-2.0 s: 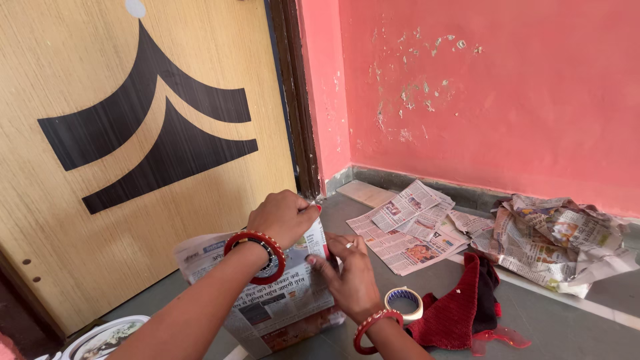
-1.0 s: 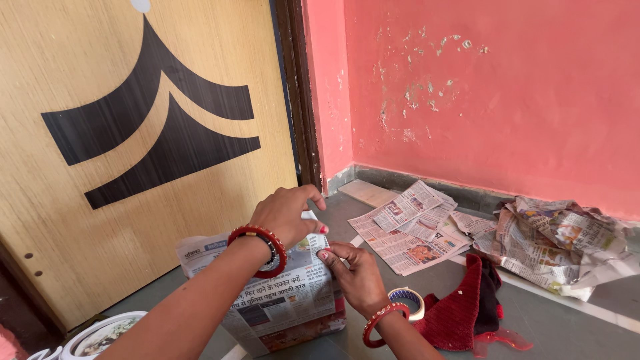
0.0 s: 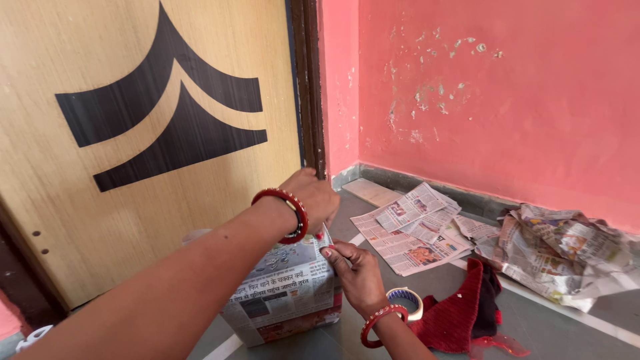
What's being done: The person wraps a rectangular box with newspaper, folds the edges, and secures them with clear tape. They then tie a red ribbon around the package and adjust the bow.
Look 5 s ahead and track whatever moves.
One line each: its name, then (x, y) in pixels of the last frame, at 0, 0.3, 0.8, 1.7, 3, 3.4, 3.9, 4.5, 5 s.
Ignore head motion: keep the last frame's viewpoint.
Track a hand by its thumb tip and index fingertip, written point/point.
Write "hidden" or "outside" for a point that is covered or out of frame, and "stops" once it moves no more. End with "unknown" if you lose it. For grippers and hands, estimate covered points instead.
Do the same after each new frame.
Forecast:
newspaper-wrapped box: (282, 288) (271, 283) (275, 280) (280, 284) (289, 280) (283, 278) (287, 272) (293, 266) (290, 266)
left hand: (313, 229)/(317, 230) (291, 175)/(291, 182) (180, 218)/(186, 238) (217, 263)/(230, 269) (224, 272)/(238, 266) (231, 270)/(242, 258) (238, 256)/(234, 256) (248, 261)/(243, 250) (239, 254)/(239, 251)
right hand: (326, 252)/(322, 248) (324, 251)/(320, 249) (330, 245)/(329, 245) (333, 239)/(334, 241) (335, 240)/(357, 226) (276, 272)/(295, 264) (266, 278)/(280, 262) (269, 277)/(280, 263) (335, 231)/(358, 206)

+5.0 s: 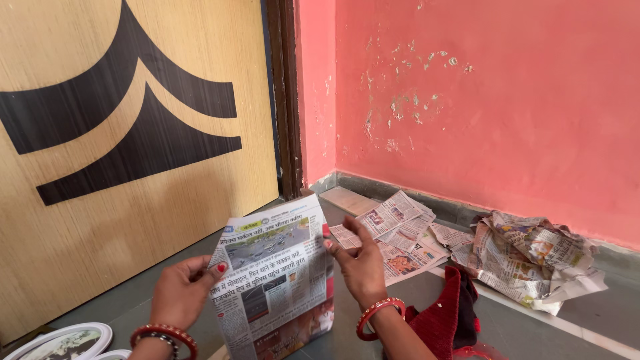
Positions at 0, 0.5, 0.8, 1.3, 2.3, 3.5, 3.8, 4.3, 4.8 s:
newspaper-wrapped box: (277, 282) (277, 289) (283, 287) (286, 298) (274, 289) (257, 326) (259, 326) (262, 326) (263, 330)
left hand: (222, 270)/(222, 266) (218, 275)/(221, 273) (231, 276)/(224, 275) (239, 279)/(230, 279) (222, 280)/(215, 280) outside outside outside outside
right hand: (325, 245)/(348, 219) (323, 248)/(323, 245) (328, 249)/(325, 255) (331, 259)/(329, 266) (308, 261)/(320, 276) (295, 348)/(300, 345) (297, 356)/(305, 359) (297, 358)/outside outside

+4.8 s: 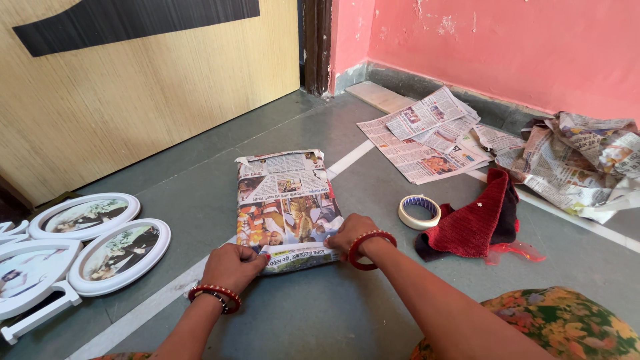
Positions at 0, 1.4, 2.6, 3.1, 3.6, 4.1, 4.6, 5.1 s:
newspaper-wrapped box: (287, 208) (288, 208) (290, 201) (283, 203) (284, 203) (287, 204) (282, 203) (280, 196)
left hand: (267, 259)/(257, 270) (283, 267)/(291, 258) (279, 263)/(275, 249) (274, 252)/(269, 247) (266, 245)/(271, 237) (266, 246)/(276, 243) (310, 265)/(324, 233) (309, 248)/(325, 215)
right hand: (326, 243)/(340, 250) (338, 237)/(350, 230) (328, 250)/(323, 245) (326, 242)/(329, 232) (331, 230)/(333, 226) (334, 229)/(345, 213) (332, 223)/(338, 211) (381, 221)/(376, 208)

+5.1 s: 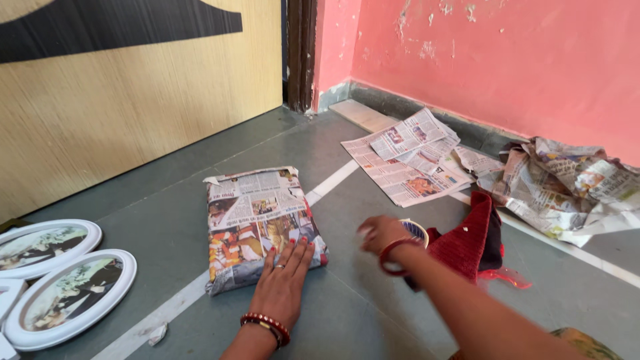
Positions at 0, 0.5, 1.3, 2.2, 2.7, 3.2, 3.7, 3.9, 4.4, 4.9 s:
roll of tape: (410, 235) (390, 240) (337, 250) (338, 243) (339, 240) (333, 244) (330, 242) (329, 242) (339, 244) (346, 254)
left hand: (291, 280)/(308, 244) (291, 283)/(311, 240) (308, 275)/(303, 235) (308, 270)/(301, 234) (304, 265)/(307, 270) (302, 252)/(307, 236) (304, 254)/(309, 255) (303, 253)/(306, 250) (303, 250)/(300, 250) (296, 246)/(294, 239)
right hand: (367, 247)/(361, 233) (384, 253)/(375, 246) (343, 238)/(335, 232) (348, 213)/(344, 223) (338, 197)/(332, 218) (330, 203)/(323, 220) (320, 207)/(315, 218) (314, 219)/(318, 222) (319, 236)/(320, 231) (321, 242)/(330, 239)

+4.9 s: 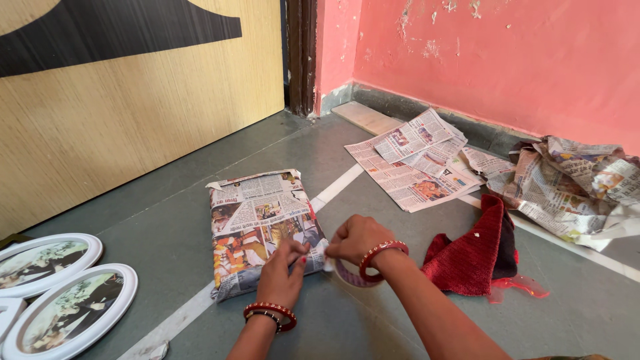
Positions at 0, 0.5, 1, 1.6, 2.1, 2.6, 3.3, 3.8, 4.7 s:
left hand: (302, 257)/(300, 249) (321, 265)/(306, 255) (311, 252)/(308, 253) (305, 262)/(306, 240) (294, 274)/(309, 247) (297, 285)/(317, 243) (307, 272)/(314, 245) (310, 273)/(312, 243) (313, 274)/(328, 242)
right hand: (328, 252)/(337, 248) (328, 242)/(334, 245) (323, 249)/(330, 247) (338, 244)/(348, 241) (329, 246)/(342, 240) (325, 246)/(343, 238) (330, 257)/(338, 248) (331, 263)/(338, 254) (341, 260)/(341, 249)

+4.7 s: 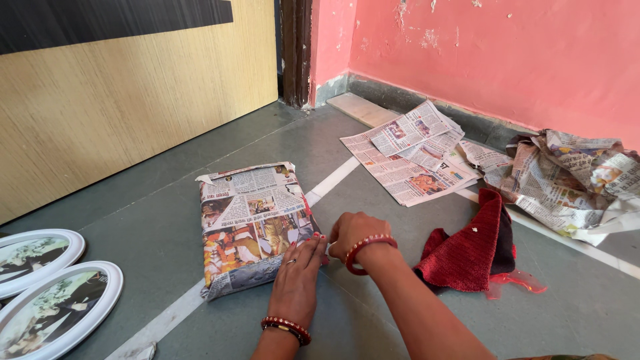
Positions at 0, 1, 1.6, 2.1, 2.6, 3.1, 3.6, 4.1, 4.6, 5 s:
roll of tape: (355, 256) (351, 264) hidden hidden (361, 241) (383, 231) (352, 240) (319, 249) (257, 279) (251, 285)
left hand: (306, 269)/(322, 236) (311, 268)/(325, 241) (304, 267)/(319, 241) (306, 265)/(320, 237) (303, 266)/(314, 242) (304, 268)/(325, 236) (307, 269)/(328, 245) (218, 270)/(228, 232) (228, 260)/(234, 255) (228, 264)/(225, 268)
right hand: (335, 255)/(335, 243) (331, 245)/(336, 247) (331, 244)/(333, 249) (333, 243)/(334, 244) (327, 249)/(329, 248) (366, 207)/(366, 206) (352, 231)/(352, 235) (313, 222)/(311, 223) (246, 261)/(247, 257) (233, 272)/(233, 266)

